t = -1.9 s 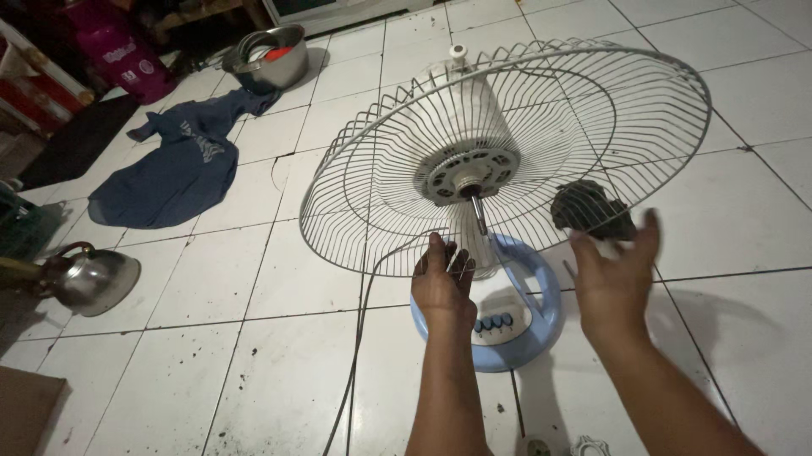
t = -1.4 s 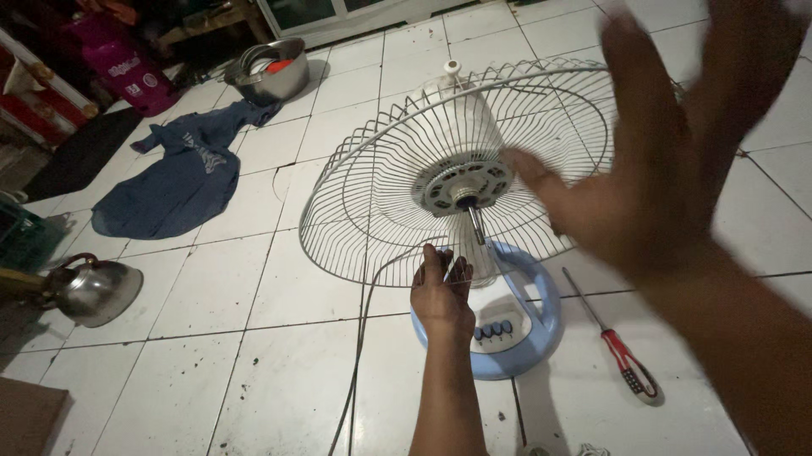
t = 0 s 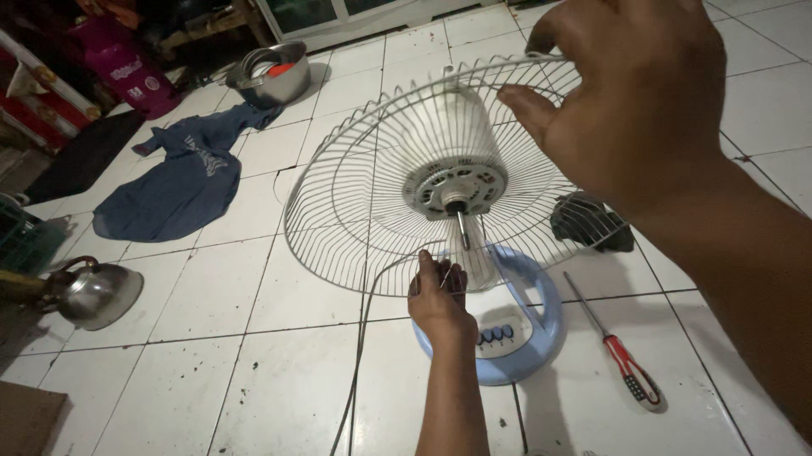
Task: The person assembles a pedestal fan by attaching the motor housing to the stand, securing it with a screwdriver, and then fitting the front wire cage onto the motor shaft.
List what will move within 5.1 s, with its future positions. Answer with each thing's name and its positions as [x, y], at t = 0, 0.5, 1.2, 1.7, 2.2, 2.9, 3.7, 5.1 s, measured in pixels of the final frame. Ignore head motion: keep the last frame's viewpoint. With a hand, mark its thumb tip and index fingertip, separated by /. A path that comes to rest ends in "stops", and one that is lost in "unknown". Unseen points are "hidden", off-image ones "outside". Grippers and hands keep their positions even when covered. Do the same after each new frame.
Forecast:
white wire fan guard: [457, 179] [456, 174] [459, 175] [461, 177] [473, 198] [469, 182] [463, 176] [461, 173]
left hand: [419, 254]/[435, 260] [425, 253]/[401, 283] [468, 229]/[468, 211] [479, 232]/[477, 215] [483, 234]/[482, 215] [484, 236]/[480, 217] [461, 249]/[471, 239] [483, 225]/[495, 227]
right hand: [516, 98]/[555, 63] [515, 96]/[550, 52] [522, 98]/[559, 59] [533, 98]/[571, 62] [535, 118]/[576, 63] [534, 102]/[576, 65] [536, 108]/[572, 74] [537, 100]/[573, 57]

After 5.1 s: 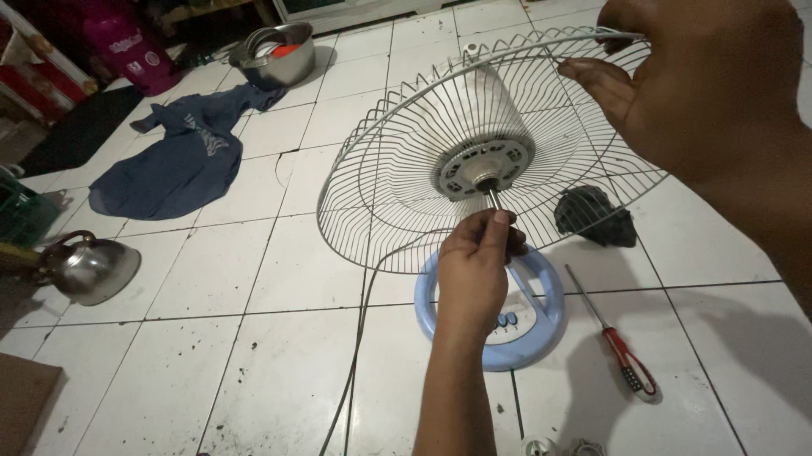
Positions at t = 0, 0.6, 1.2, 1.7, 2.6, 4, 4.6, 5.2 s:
white wire fan guard: [486, 157] [490, 157] [497, 158] [487, 152] [454, 137] [455, 133] [455, 132] [471, 179]
white fan body with blue base: [485, 228] [489, 227] [501, 227] [503, 224] [496, 224] [486, 222] stops
left hand: [502, 213]/[512, 216] [497, 217]/[509, 218] [513, 244]/[505, 235] [491, 218]/[504, 218] [444, 207]/[462, 200] [452, 206]/[471, 201] [462, 210]/[472, 202] [467, 219]/[480, 219]
right hand: [570, 84]/[613, 40] [574, 81]/[618, 35] [571, 86]/[613, 49] [553, 69]/[595, 38] [505, 32]/[534, 31] [502, 27]/[530, 11] [508, 32]/[542, 16] [556, 96]/[605, 56]

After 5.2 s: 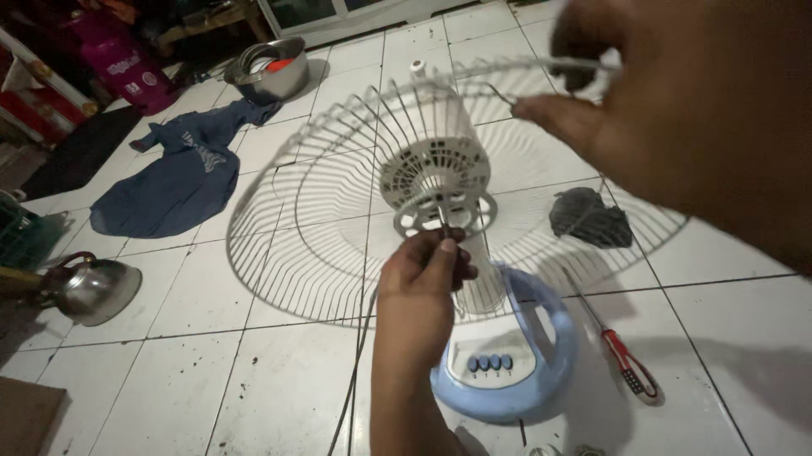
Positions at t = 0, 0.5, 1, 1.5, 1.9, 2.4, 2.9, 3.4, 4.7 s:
white wire fan guard: [445, 205] [474, 290] [606, 348] [672, 252] [646, 270] stops
white fan body with blue base: [467, 243] [466, 246] [466, 246] [468, 249] [460, 250] [456, 259] [456, 256] [457, 259] [445, 247]
left hand: [448, 242]/[463, 240] [517, 341]/[483, 315] [407, 302]/[417, 299] [461, 262]/[451, 268] [453, 250]/[445, 260] [450, 238]/[449, 251] [448, 236]/[445, 243] [431, 234]/[375, 225] [413, 217]/[403, 184]
right hand: [524, 119]/[572, 75] [599, 286]/[627, 247] [717, 314]/[750, 303] [780, 321]/[786, 337] [714, 336]/[710, 335] [665, 290]/[725, 274] [451, 226]/[460, 196] [432, 228]/[438, 199] [441, 199]/[435, 196]

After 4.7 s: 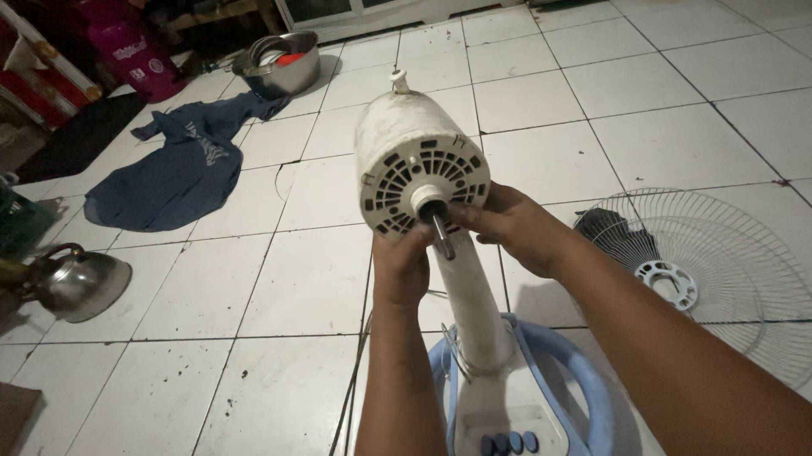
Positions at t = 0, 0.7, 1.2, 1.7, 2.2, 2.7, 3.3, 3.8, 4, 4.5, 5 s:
white fan body with blue base: [457, 260] [454, 262] [459, 256] [461, 258] [469, 255] [480, 261] [474, 266] [470, 271] [468, 272] [481, 271] [484, 272]
small metal screw: hidden hidden hidden hidden hidden hidden hidden [485, 241] [477, 237] [475, 215] [475, 207]
left hand: [424, 226]/[415, 189] [393, 221]/[372, 173] [404, 226]/[394, 186] [404, 226]/[389, 185] [399, 238]/[394, 204] [399, 246]/[401, 211] [412, 242]/[390, 191] [423, 233]/[374, 202] [425, 231]/[355, 204] [447, 230]/[407, 179] [479, 239]/[432, 201]
right hand: [455, 208]/[448, 203] [471, 297]/[488, 219] [468, 200]/[456, 135] [469, 200]/[460, 137] [759, 277]/[761, 254] outside [708, 284]/[719, 271] [495, 243]/[497, 229] [486, 241]/[492, 223] [482, 221]/[493, 204] [483, 211]/[498, 200]

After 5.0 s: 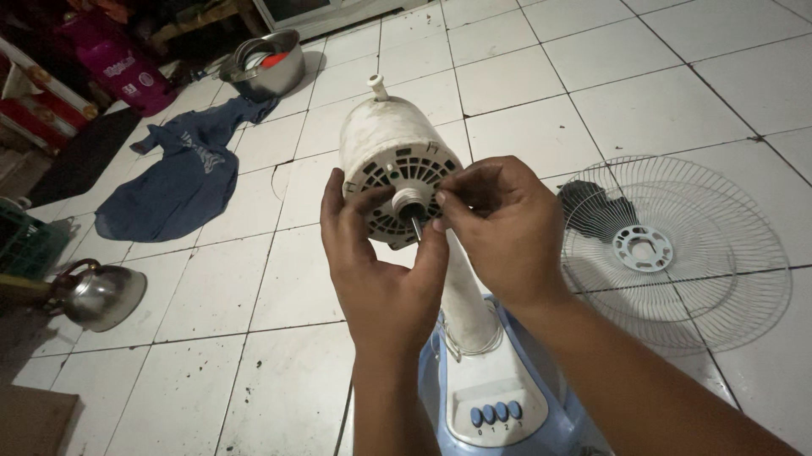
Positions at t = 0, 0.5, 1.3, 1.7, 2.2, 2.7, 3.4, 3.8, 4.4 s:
left hand: [437, 224]/[387, 191] [436, 227]/[398, 195] [436, 227]/[401, 195] [432, 230]/[401, 195] [432, 228]/[407, 191] [440, 226]/[424, 188] [427, 217]/[406, 188] [427, 215]/[412, 188] [427, 224]/[414, 185]
right hand: [443, 194]/[456, 182] [444, 195]/[458, 175] [448, 196]/[463, 180] [447, 212]/[453, 192] [451, 191]/[467, 176] [445, 195]/[465, 174] [445, 205]/[447, 185] stops

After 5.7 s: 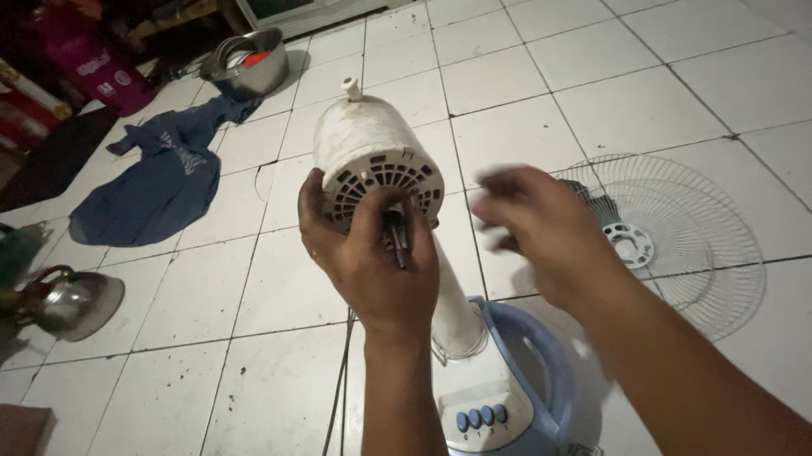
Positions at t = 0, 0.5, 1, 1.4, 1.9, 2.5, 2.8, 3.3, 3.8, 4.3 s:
white fan body with blue base: [436, 260] [438, 262] [436, 262] [431, 272] [437, 269] [443, 270] [444, 271] [440, 271] [439, 274] [446, 321]
screwdriver with flag-pattern handle: hidden [601, 333] [602, 310] [610, 307] [581, 310] [556, 314] [545, 305] [534, 303] [547, 291] [555, 370]
left hand: [412, 205]/[397, 191] [410, 201]/[330, 186] [406, 199]/[316, 169] [408, 201]/[322, 169] [408, 203]/[323, 172] [408, 204]/[321, 173] [409, 204]/[320, 172] [409, 202]/[321, 172] [405, 198]/[323, 169] [411, 215]/[333, 194]
right hand: [492, 217]/[495, 201] [612, 381]/[632, 376] [638, 371]/[657, 350] [686, 401]/[696, 350] [704, 379]/[671, 365] [617, 441]/[633, 408] [624, 447]/[636, 388] [612, 390]/[621, 354] [595, 421]/[688, 337] [565, 429]/[662, 360]

